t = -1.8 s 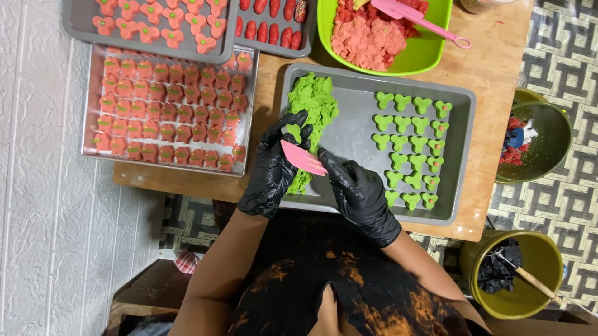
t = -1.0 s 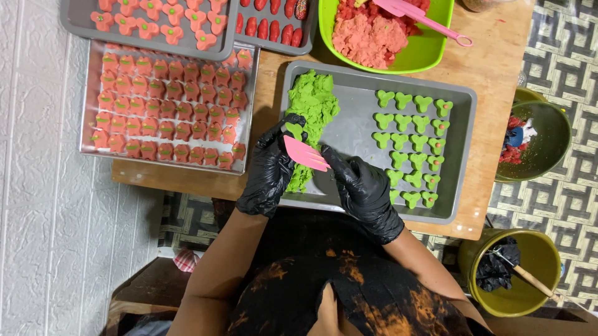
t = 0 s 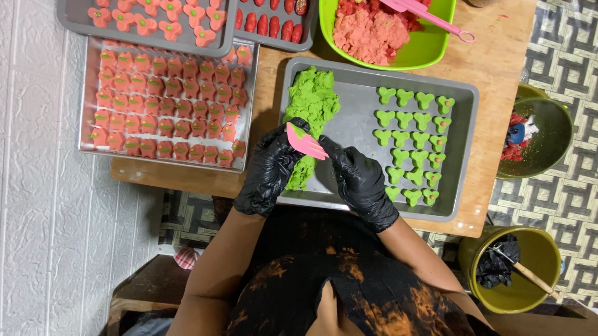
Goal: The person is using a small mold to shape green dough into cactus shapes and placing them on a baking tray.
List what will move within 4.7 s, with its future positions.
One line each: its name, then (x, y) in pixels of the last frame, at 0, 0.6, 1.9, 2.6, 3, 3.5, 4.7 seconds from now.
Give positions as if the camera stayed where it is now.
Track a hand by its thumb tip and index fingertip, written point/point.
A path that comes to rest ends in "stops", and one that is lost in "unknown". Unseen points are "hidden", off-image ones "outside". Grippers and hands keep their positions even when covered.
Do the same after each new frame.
pink plastic spatula: (310, 146) (319, 125) (394, 36) stops
small three-lobed metal mold: (298, 132) (288, 137) (361, 151) (364, 149) (365, 150) (361, 150) (358, 153)
three-lobed green dough piece: (298, 132) (288, 137) (360, 152) (363, 148) (365, 149) (361, 150) (357, 153)
left hand: (288, 142)/(287, 125) (281, 136)/(282, 119) (375, 157)/(378, 139) (370, 154)/(375, 137) (366, 153)/(375, 135) (372, 155)/(373, 139) (372, 158)/(376, 138)
right hand: (338, 160)/(330, 148) (334, 149)/(334, 137) (377, 168)/(372, 153) (377, 164)/(371, 155) (372, 163)/(371, 162) (379, 166)/(371, 155) (373, 167)/(369, 152)

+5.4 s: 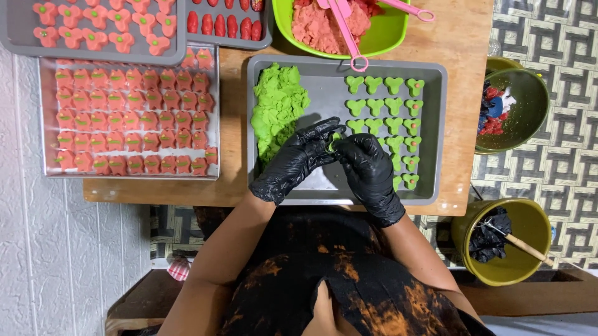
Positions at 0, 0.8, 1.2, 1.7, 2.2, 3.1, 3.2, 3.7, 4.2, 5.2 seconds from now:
small three-lobed metal mold: (335, 142) (337, 140) (338, 140) (338, 142) (336, 125) (331, 97) stops
three-lobed green dough piece: (334, 142) (332, 140) (334, 140) (330, 145) (318, 141) (334, 140) (332, 139) (283, 118) (262, 131) (357, 159)
left hand: (330, 143)/(337, 119) (331, 145)/(337, 124) (335, 151)/(339, 124) (332, 148)/(338, 123) (316, 147)/(320, 123) (333, 152)/(341, 121) (332, 152)/(339, 121) (294, 129)/(286, 98) (285, 137)/(273, 107) (350, 164)/(361, 146)
right hand: (341, 151)/(337, 147) (341, 149)/(336, 147) (341, 148)/(332, 145) (345, 145)/(341, 141) (345, 121)/(348, 117) (356, 144)/(361, 145) (352, 143)/(359, 145) (331, 174)/(339, 177) (283, 155)/(290, 141) (406, 148)/(416, 137)

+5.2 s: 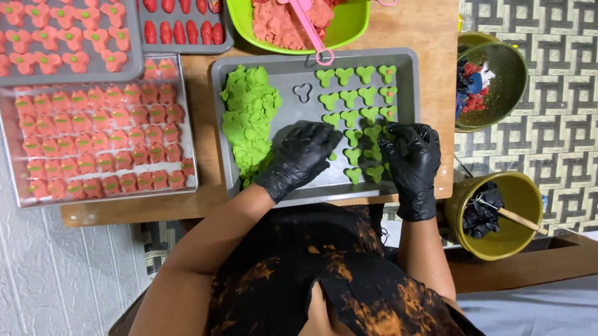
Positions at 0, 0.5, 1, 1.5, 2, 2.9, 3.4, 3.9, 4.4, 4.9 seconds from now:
three-lobed green dough piece: (333, 155) (332, 149) (335, 142) (339, 143) (332, 144) (318, 148) (318, 148) (318, 148) (318, 148) hidden
small lump of green dough: hidden hidden hidden hidden hidden hidden (273, 143) (273, 135) (278, 134) (283, 133)
left hand: (330, 160)/(338, 140) (326, 158)/(327, 140) (328, 144)/(326, 134) (330, 144)/(330, 135) (273, 130)/(272, 112) (243, 136)/(235, 108) (255, 135)/(245, 114) (248, 136)/(247, 115) (295, 151)/(293, 117) (280, 136)/(289, 121)
right hand: (381, 138)/(389, 126) (349, 161)/(356, 150) (371, 156)/(379, 143) (376, 153)/(381, 139) (318, 140)/(310, 129) (270, 136)/(267, 128) (290, 149)/(282, 136) (287, 140)/(283, 132) (316, 122)/(314, 116) (313, 134)/(311, 129)

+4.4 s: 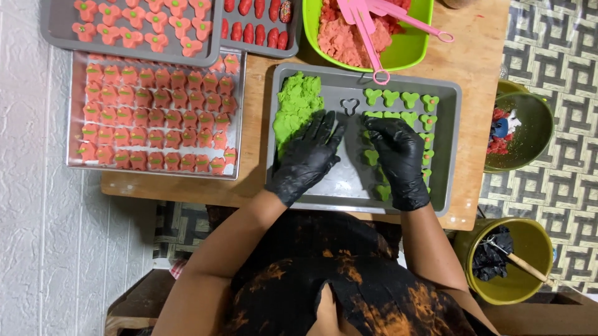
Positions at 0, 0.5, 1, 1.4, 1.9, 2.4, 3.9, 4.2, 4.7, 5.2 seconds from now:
small lump of green dough: (328, 139) (333, 138) (298, 127) (298, 127) (292, 123) (288, 122) hidden (327, 149) (330, 147) (334, 145)
left hand: (338, 158)/(344, 126) (329, 141)/(341, 128) (297, 125)/(295, 112) (298, 127)/(295, 111) (291, 123)/(288, 108) (288, 122)/(282, 107) (333, 156)/(344, 139) (316, 154)/(322, 125) (300, 148)/(307, 128) (302, 131)/(323, 122)
right hand: (369, 133)/(369, 127) (363, 144)/(364, 139) (344, 121)/(345, 102) (346, 104)/(343, 92) (323, 112)/(322, 93) (315, 129)/(315, 122) (342, 162)/(342, 154) (338, 161)/(339, 152) (334, 166)/(322, 165) (327, 151)/(331, 132)

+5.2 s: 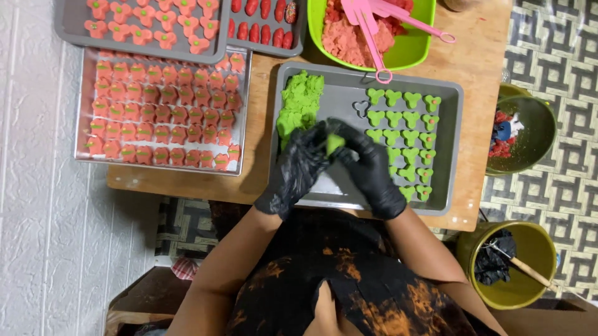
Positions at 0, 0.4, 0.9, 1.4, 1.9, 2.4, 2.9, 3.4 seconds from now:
small lump of green dough: (334, 143) (322, 135) (307, 127) (303, 137) (316, 148) (310, 144) (323, 147) (337, 149)
left hand: (302, 129)/(322, 121) (284, 117)/(299, 151) (306, 118)/(302, 109) (297, 122)/(304, 111) (314, 132)/(315, 114) (303, 116)/(322, 117) (281, 116)/(297, 144) (344, 160)/(346, 128)
right hand: (327, 149)/(331, 130) (348, 151)/(346, 142) (318, 153)/(316, 152) (339, 154)/(338, 152) (342, 144)/(339, 140) (333, 151)/(328, 146) (351, 149)/(344, 141) (397, 132)/(396, 115)

